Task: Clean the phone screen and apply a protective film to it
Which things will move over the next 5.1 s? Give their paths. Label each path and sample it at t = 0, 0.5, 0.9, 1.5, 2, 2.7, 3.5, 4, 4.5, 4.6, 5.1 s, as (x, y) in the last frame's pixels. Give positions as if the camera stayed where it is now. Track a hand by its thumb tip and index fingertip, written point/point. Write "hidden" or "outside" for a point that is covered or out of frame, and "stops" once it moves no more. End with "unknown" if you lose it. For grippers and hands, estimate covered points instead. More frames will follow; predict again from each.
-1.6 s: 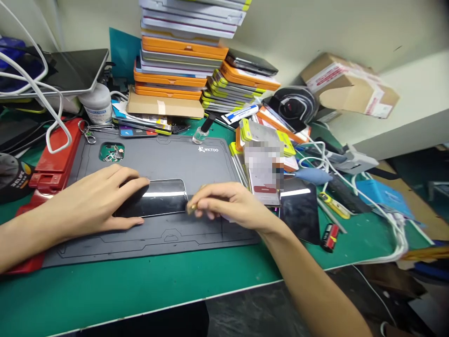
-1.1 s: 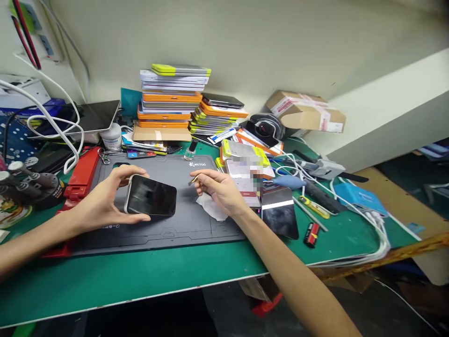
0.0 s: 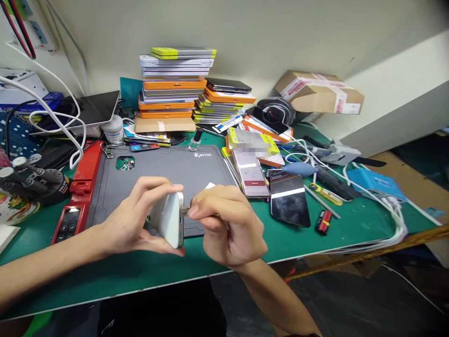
small brass-colored brush: (187, 212) (188, 214) (186, 207) (184, 209) (182, 210) (187, 202) (194, 236) (191, 240) (192, 234) (192, 237) (192, 241)
right hand: (207, 218)/(185, 209) (202, 219)/(184, 213) (203, 212)/(180, 206) (201, 215)/(179, 208) (200, 214)/(181, 215) (202, 211)/(183, 213) (214, 242)/(192, 238) (206, 243)/(188, 240) (209, 242)/(188, 237) (205, 244)/(185, 241) (204, 244)/(184, 239)

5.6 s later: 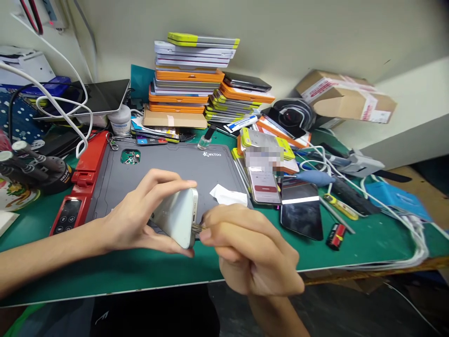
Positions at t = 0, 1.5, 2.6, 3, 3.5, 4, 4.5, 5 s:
silver smartphone with black screen: (176, 214) (131, 194) (157, 197) (158, 197) (158, 199) (163, 196) stops
small brass-colored brush: (200, 229) (170, 158) stops
white cleaning wipe: (229, 196) (218, 195) (179, 209) (197, 190) (201, 193) (206, 197) stops
left hand: (189, 264)/(198, 185) (117, 211)/(105, 178) (147, 216)/(135, 186) (143, 213)/(150, 187) (169, 200)/(164, 194) (178, 207)/(167, 186) (179, 212)/(166, 186) (177, 211)/(165, 186)
right hand: (219, 257)/(193, 248) (226, 196)/(219, 197) (197, 222)/(178, 205) (210, 191)/(194, 185) (181, 185)/(176, 183) (188, 185)/(186, 185) (187, 185)/(185, 187) (188, 182)/(185, 187)

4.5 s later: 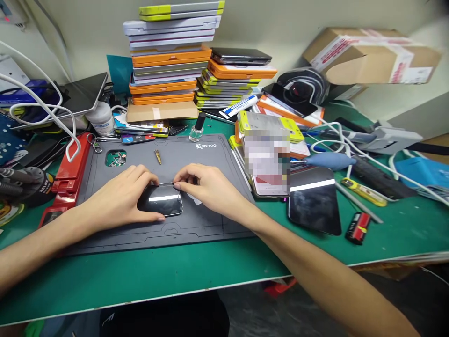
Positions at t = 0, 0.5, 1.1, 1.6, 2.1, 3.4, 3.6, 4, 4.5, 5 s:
white cleaning wipe: (196, 199) (199, 199) (208, 204) (207, 207) (207, 208) (207, 207) (207, 207) (204, 214) stops
left hand: (168, 216)/(155, 188) (166, 215)/(155, 187) (165, 214)/(154, 186) (167, 215)/(155, 187) (166, 215)/(155, 186) (163, 214)/(157, 185) (164, 215)/(156, 184) (164, 215)/(157, 184) (168, 221)/(158, 184) (135, 193)/(149, 185)
right hand: (177, 185)/(175, 187) (178, 181)/(174, 187) (181, 183)/(176, 185) (180, 185)/(176, 184) (181, 184)/(176, 184) (181, 181)/(177, 184) (178, 178)/(177, 184) (178, 217)/(167, 185) stops

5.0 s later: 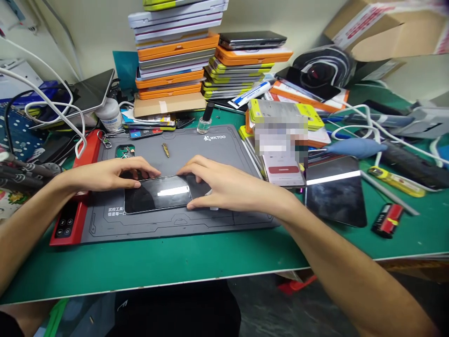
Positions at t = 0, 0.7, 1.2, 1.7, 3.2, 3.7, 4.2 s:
left hand: (144, 185)/(157, 177) (145, 186)/(160, 178) (146, 186)/(158, 179) (150, 182)/(157, 178) (155, 181)/(156, 178) (165, 191)/(156, 179) (169, 195)/(158, 179)

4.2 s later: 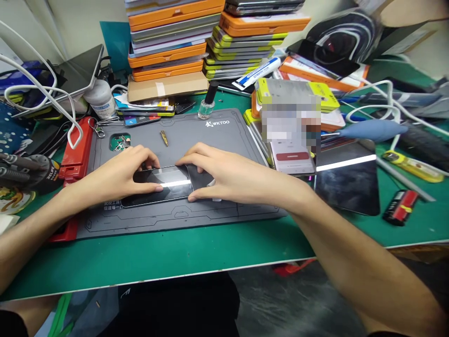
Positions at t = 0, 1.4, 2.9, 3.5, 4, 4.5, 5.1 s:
white cleaning wipe: (216, 198) (238, 169) (210, 192) (212, 190) (213, 187) (214, 186) (210, 189)
left hand: (167, 187)/(155, 170) (169, 197)/(156, 171) stops
right hand: (184, 198)/(174, 169) (166, 179)/(175, 169) (170, 155)/(169, 165) (184, 148)/(183, 171) (193, 142)/(190, 170) (195, 138)/(187, 165) (183, 154)/(175, 171)

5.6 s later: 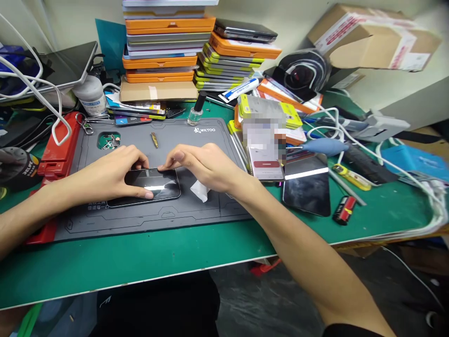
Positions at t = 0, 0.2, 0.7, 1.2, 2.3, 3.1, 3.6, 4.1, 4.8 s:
left hand: (157, 197)/(144, 171) (156, 198)/(145, 171) (157, 197)/(145, 171) (158, 196)/(146, 173) (155, 185)/(145, 171) stops
right hand: (169, 149)/(163, 170) (170, 159)/(163, 174) (176, 153)/(170, 179) (180, 155)/(176, 184) (181, 152)/(180, 184) (173, 174)/(172, 197) (175, 165)/(176, 194) (179, 153)/(181, 186) (173, 185)/(167, 202)

